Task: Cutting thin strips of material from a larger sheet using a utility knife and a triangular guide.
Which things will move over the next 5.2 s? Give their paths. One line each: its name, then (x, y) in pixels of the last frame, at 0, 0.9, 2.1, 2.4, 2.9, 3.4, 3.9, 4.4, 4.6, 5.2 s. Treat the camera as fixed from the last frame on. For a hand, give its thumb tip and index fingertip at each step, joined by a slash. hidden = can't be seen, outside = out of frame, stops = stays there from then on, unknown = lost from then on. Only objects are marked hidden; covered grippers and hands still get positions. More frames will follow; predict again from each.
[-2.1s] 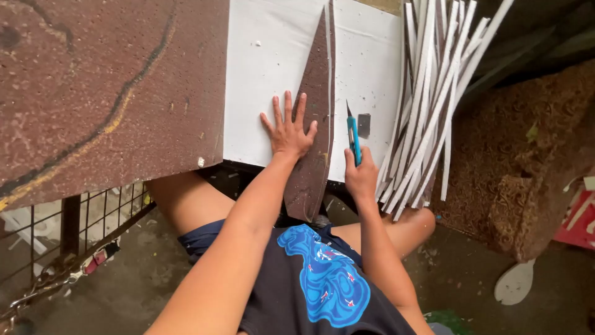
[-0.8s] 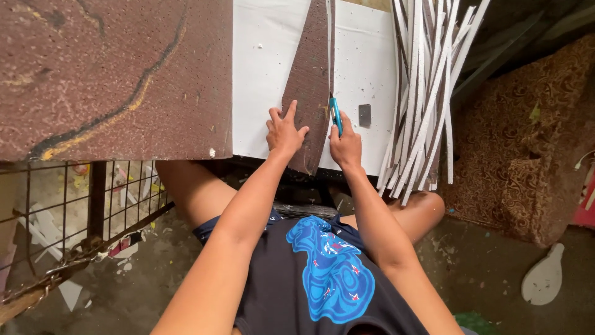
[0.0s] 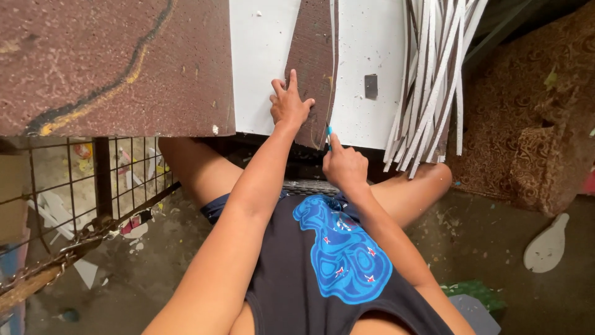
blue utility knife: (330, 137) (353, 97) (468, 97) (376, 94) (362, 111) (365, 137) (390, 180) (397, 154) (367, 70) (360, 22)
tapered brown foam piece: (311, 61) (311, 59) (311, 59) (311, 59) (313, 63) (317, 78) (314, 90) (312, 85) stops
left hand: (313, 102)/(292, 74) (223, 189)/(207, 187) (214, 177)/(212, 185) (307, 112)/(286, 87) (325, 88)/(285, 71) outside (318, 59)/(297, 34) (310, 63)/(298, 37) (313, 61)/(298, 35) (314, 64)/(302, 38)
right hand: (328, 155)/(332, 137) (340, 110)/(350, 114) (455, 101)/(459, 116) (357, 101)/(361, 108) (333, 124)/(348, 119) (335, 148)/(347, 145) (386, 186)/(387, 190) (390, 157)/(381, 161) (356, 78)/(347, 83) (350, 29)/(342, 39)

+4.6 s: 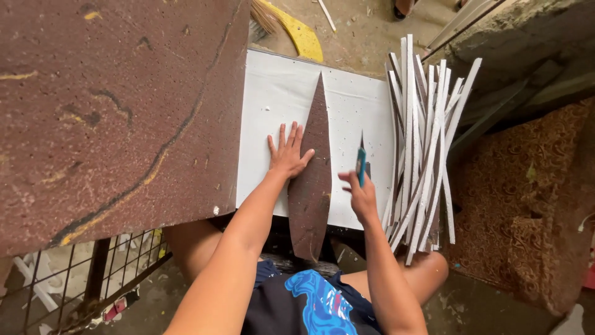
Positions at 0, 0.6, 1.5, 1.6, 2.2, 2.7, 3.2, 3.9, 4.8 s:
blue utility knife: (361, 165) (354, 124) (345, 133) (346, 132) (328, 106) stops
right hand: (351, 172)/(343, 173) (346, 129)/(339, 135) (338, 144)/(333, 143) (340, 144)/(337, 141) (327, 121)/(331, 105) (327, 122)/(332, 105) (327, 126)/(334, 104) stops

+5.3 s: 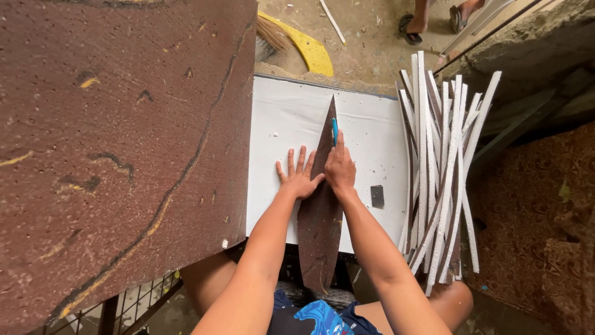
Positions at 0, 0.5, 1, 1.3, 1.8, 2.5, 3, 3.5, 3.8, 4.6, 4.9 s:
right hand: (335, 150)/(340, 129) (333, 151)/(338, 129) (334, 150)/(340, 129) (333, 150)/(340, 128) (335, 150)/(339, 130) (325, 153)/(340, 130) (328, 152)/(340, 126) (331, 152)/(340, 126) (333, 154)/(340, 126) (335, 160)/(341, 133) (335, 163)/(341, 134)

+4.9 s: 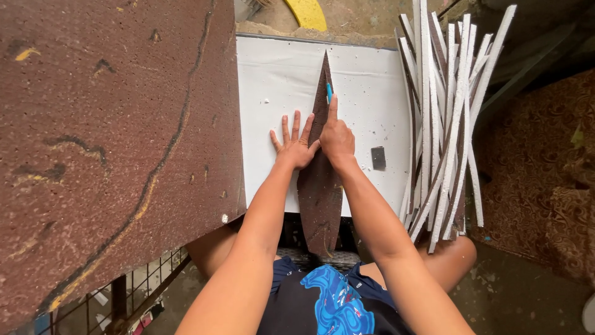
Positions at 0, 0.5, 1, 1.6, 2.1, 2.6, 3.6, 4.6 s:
blue utility knife: (329, 93) (330, 97) (331, 102) (332, 106) (330, 101) (328, 87) (329, 90) (331, 97)
tapered brown foam piece: (320, 161) (320, 161) (320, 161) (319, 161) (318, 156) (319, 140) stops
right hand: (330, 128)/(335, 96) (330, 131)/(336, 99) (325, 139)/(336, 104) (330, 137)/(337, 108) (331, 129)/(335, 102) (330, 116)/(333, 89) (333, 123)/(335, 93) (333, 129)/(337, 100)

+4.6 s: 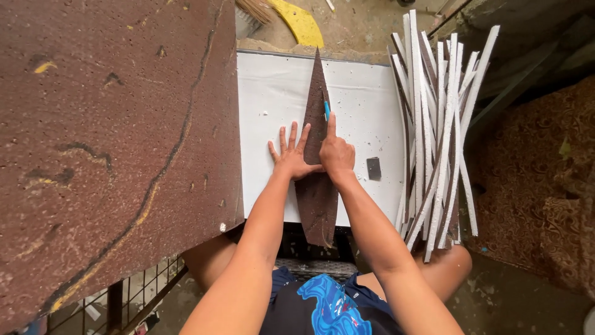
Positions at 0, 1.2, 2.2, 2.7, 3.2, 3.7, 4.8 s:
blue utility knife: (327, 111) (329, 122) (332, 121) (331, 118) (331, 125) (332, 129) (333, 138)
left hand: (327, 171)/(309, 125) (325, 170)/(309, 126) (315, 155)/(310, 128) (323, 176)/(310, 128) stops
right hand: (329, 141)/(333, 113) (330, 151)/(334, 126) (333, 141)/(337, 119) (332, 147)/(334, 120) (333, 156)/(334, 129) (333, 160)/(335, 133) (335, 171)/(337, 142)

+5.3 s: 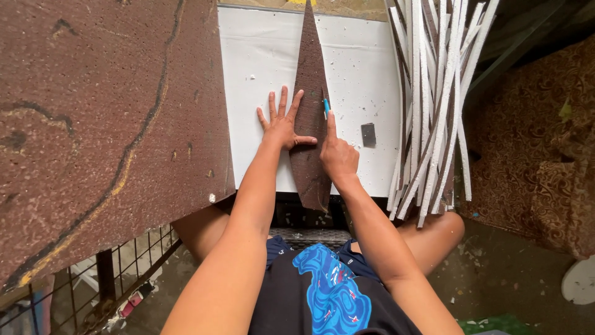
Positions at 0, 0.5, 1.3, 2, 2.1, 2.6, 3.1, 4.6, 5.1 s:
blue utility knife: (326, 108) (328, 113) (330, 121) (331, 129) (331, 127) (333, 104) (330, 99) (332, 112) (333, 117)
tapered brown foam piece: (310, 111) (310, 111) (311, 111) (311, 111) (311, 110) (313, 93) stops
right hand: (329, 142)/(330, 112) (329, 147)/(331, 117) (332, 156)/(334, 126) (330, 156)/(333, 129) (330, 157)/(332, 132) (333, 132)/(331, 111) (331, 136)/(334, 105) (331, 149)/(336, 119) (332, 153)/(336, 123)

